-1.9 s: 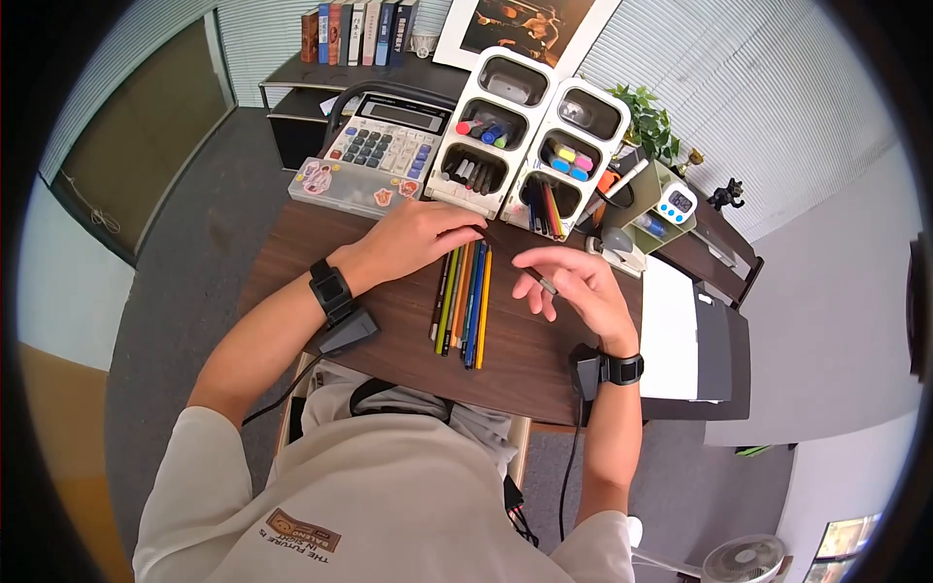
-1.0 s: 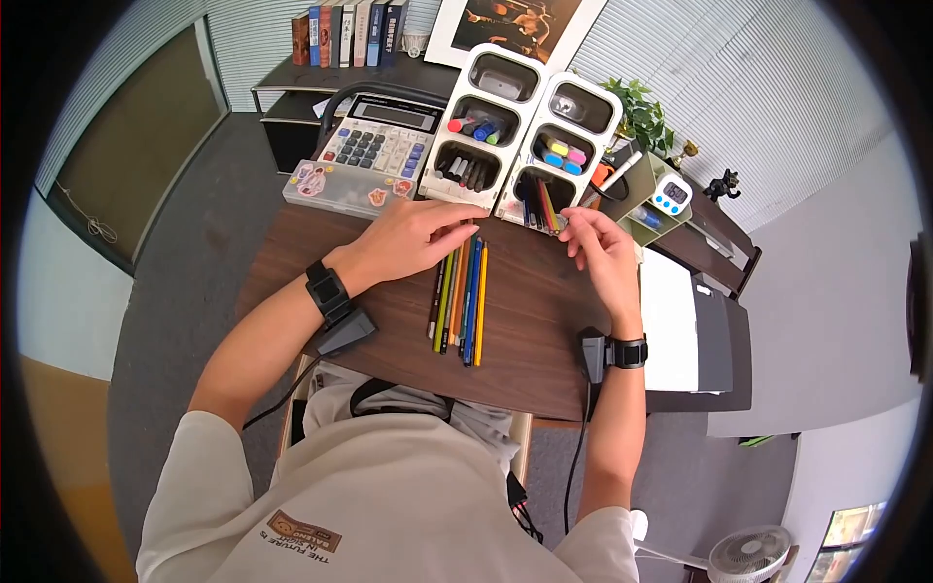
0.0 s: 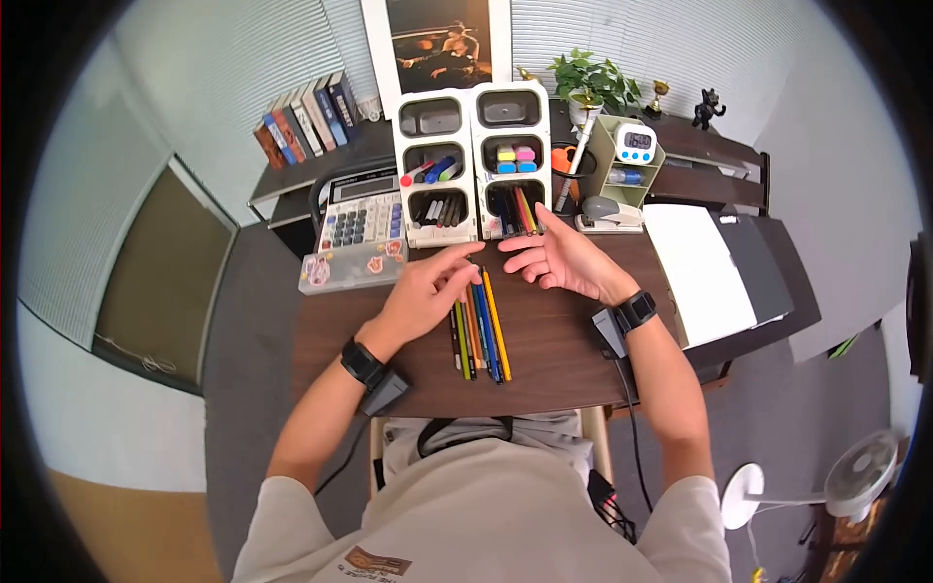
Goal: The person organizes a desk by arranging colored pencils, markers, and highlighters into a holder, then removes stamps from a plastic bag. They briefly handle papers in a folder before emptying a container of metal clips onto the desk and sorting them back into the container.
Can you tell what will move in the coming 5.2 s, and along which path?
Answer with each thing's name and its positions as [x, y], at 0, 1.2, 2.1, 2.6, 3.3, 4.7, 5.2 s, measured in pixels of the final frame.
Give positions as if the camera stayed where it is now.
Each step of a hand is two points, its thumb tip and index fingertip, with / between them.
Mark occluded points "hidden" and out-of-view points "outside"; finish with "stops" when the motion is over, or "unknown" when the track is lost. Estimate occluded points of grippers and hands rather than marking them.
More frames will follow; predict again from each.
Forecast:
yellow pencil: [496, 324] [496, 324] [509, 313] [476, 289] [487, 245] [492, 215] [492, 215]
left hand: [468, 272]/[481, 248] [465, 272]/[475, 253] [473, 289]/[486, 270] [451, 263]/[462, 244] [456, 264]/[463, 229] [460, 265]/[468, 241] [460, 266]/[469, 243]
right hand: [541, 202]/[502, 251] [504, 303]/[507, 291] [492, 292]/[496, 291] [489, 319]/[461, 312] [490, 300]/[481, 281] [494, 261]/[483, 255] [492, 272]/[484, 255]

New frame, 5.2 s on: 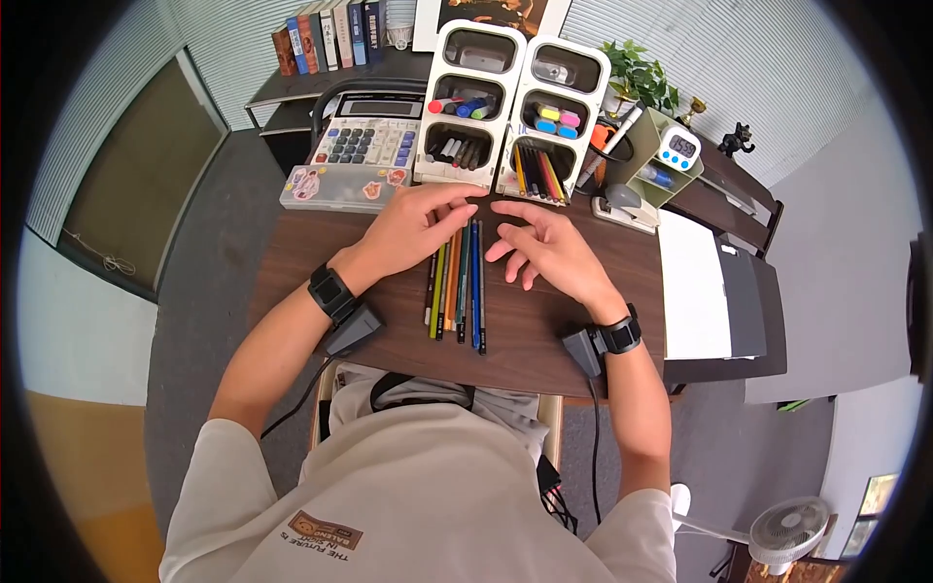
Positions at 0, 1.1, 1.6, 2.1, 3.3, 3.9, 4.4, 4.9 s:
gray pencil with black end: [481, 287] [517, 267] [512, 280] [496, 234] [524, 174] hidden hidden hidden
left hand: [470, 214]/[486, 192] [468, 216]/[483, 201] [467, 234]/[486, 222] [462, 207]/[475, 185] [478, 237]/[490, 225] [473, 230]/[484, 220] stops
right hand: [503, 230]/[495, 210] [509, 261]/[510, 243] [494, 257]/[495, 246] [515, 295]/[497, 272] [536, 202]/[521, 195] [526, 210]/[511, 196] [539, 200]/[524, 186] [514, 240]/[502, 217]

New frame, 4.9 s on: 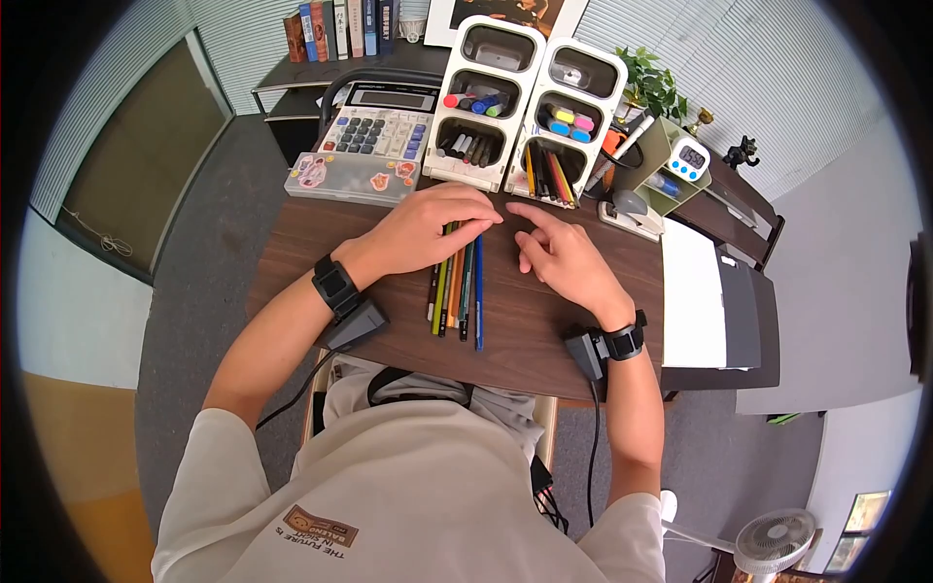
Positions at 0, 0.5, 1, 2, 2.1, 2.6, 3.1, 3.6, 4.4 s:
blue pencil: [480, 286] [480, 286] [480, 289] [498, 252] [497, 248] [537, 205] [530, 172] stops
left hand: [484, 228]/[495, 219] [483, 228]/[494, 221] [479, 218]/[490, 211] [471, 222]/[490, 202] [470, 215]/[486, 196] [500, 215]/[506, 208] [505, 226]/[525, 202] [504, 222]/[525, 194] [499, 222]/[537, 185]
right hand: [521, 240]/[511, 216] [522, 235]/[521, 196] [486, 285]/[486, 269] [508, 304]/[488, 278] [516, 318]/[484, 285] [519, 255]/[510, 240] [535, 210]/[520, 198] [522, 220]/[504, 221] [498, 251]/[485, 252]

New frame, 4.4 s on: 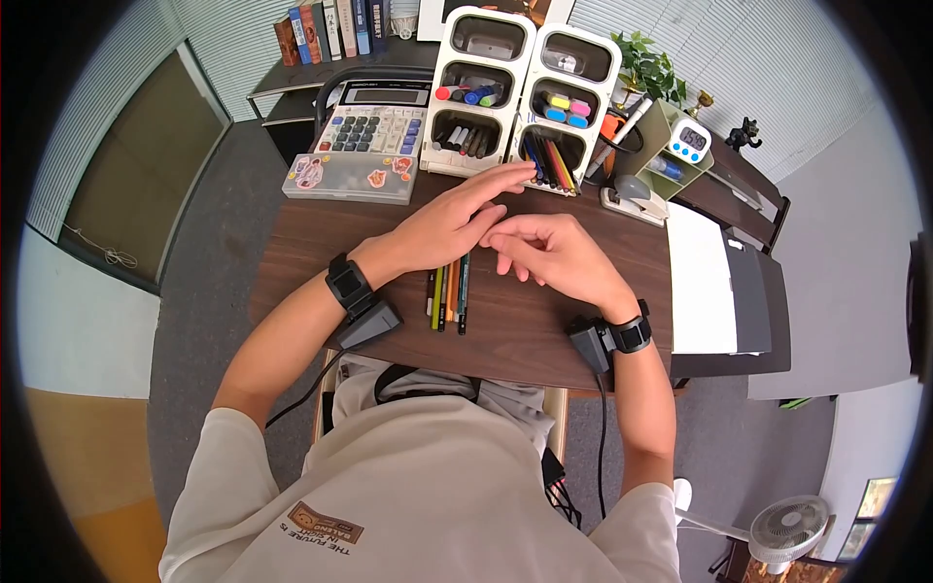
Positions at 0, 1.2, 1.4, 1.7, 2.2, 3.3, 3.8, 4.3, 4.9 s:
gray pencil with black end: [464, 277] [493, 277] [497, 276] [513, 268] [519, 263] [505, 225] [574, 166] [561, 161] hidden
teal pencil: [462, 271] [490, 296] [490, 280] [505, 253] [509, 250] hidden [514, 238] stops
dark brown pencil with silver end: hidden [483, 287] [482, 263] stops
left hand: [499, 213]/[535, 173] [506, 220]/[545, 184] [506, 217]/[543, 179] [506, 214]/[531, 173] [501, 214]/[530, 178] [474, 205]/[491, 186] [482, 200]/[498, 172] stops
right hand: [498, 242]/[485, 243] [487, 284]/[483, 275] [497, 274]/[501, 263] [510, 258]/[527, 255] [515, 260]/[532, 261] [520, 269]/[494, 247] [589, 191]/[574, 183] [580, 173]/[559, 167] [528, 225]/[525, 225]

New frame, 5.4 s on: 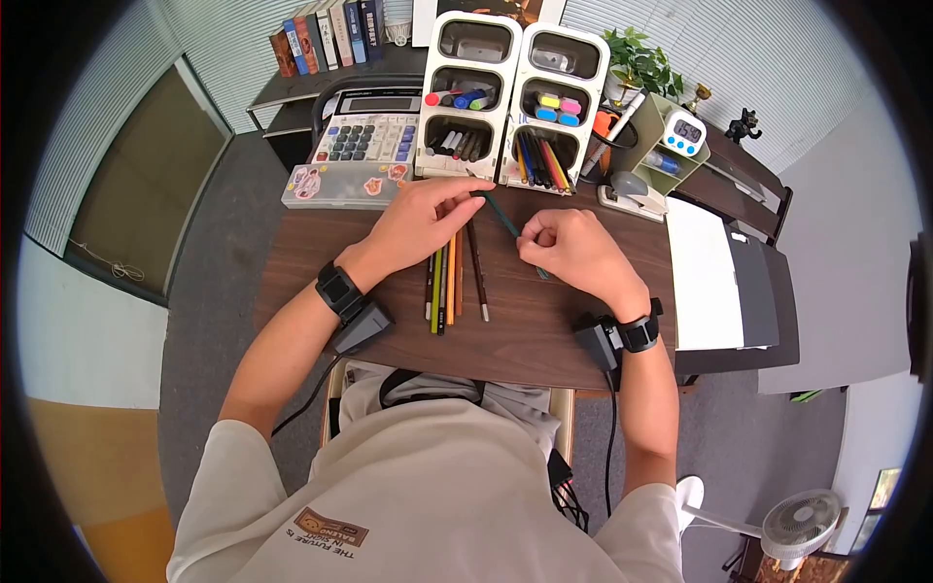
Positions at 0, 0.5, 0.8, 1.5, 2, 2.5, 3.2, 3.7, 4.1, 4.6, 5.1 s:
teal pencil: [513, 232] [495, 212] [527, 190] [545, 163] hidden hidden hidden hidden hidden hidden hidden
dark brown pencil with silver end: [477, 265] [477, 265] [477, 265] [477, 265] [477, 265] [479, 264] [510, 214] [494, 204] [555, 161] [559, 162] [549, 162]
left hand: [477, 207]/[489, 186] [467, 195]/[485, 171] [469, 194]/[483, 159] [470, 196]/[485, 164] [470, 196]/[485, 162] [469, 196]/[483, 164] [474, 204]/[493, 186] [465, 194]/[487, 168] [470, 200]/[488, 156] [472, 203]/[488, 180] [473, 204]/[491, 179]
right hand: [526, 248]/[534, 244] [512, 247]/[496, 231] [531, 238]/[515, 214] [565, 174]/[548, 169] [566, 174]/[557, 157] [486, 286]/[478, 270] [521, 232]/[518, 217] [511, 251]/[493, 223] [597, 184]/[575, 170] [590, 163]/[574, 156] [579, 169]/[566, 160]

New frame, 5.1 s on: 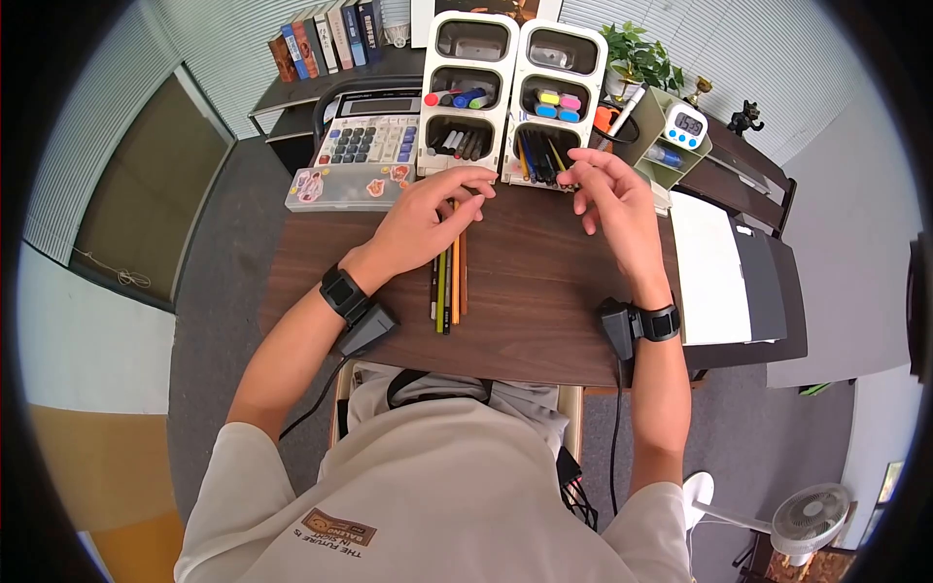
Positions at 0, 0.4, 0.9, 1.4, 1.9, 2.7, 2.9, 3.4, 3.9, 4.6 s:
light brown pencil: [464, 262] [464, 262] [464, 262] [464, 262] [500, 238] [489, 185] [489, 185] [570, 152] [567, 153] [557, 161]
left hand: [475, 203]/[493, 178] [476, 202]/[492, 179] [475, 203]/[492, 180] [473, 198]/[488, 178] [473, 196]/[488, 180] [466, 195]/[488, 170] [466, 195]/[487, 159] [468, 195]/[489, 157] [469, 196]/[492, 168] [471, 197]/[494, 172]
right hand: [580, 165]/[567, 156] [548, 215]/[529, 214] [543, 223]/[531, 195] [488, 287]/[471, 266] [506, 269]/[503, 254] [513, 238]/[496, 214] [511, 255]/[493, 226] [609, 161]/[582, 158] [605, 154]/[581, 154] [593, 159]/[573, 158]

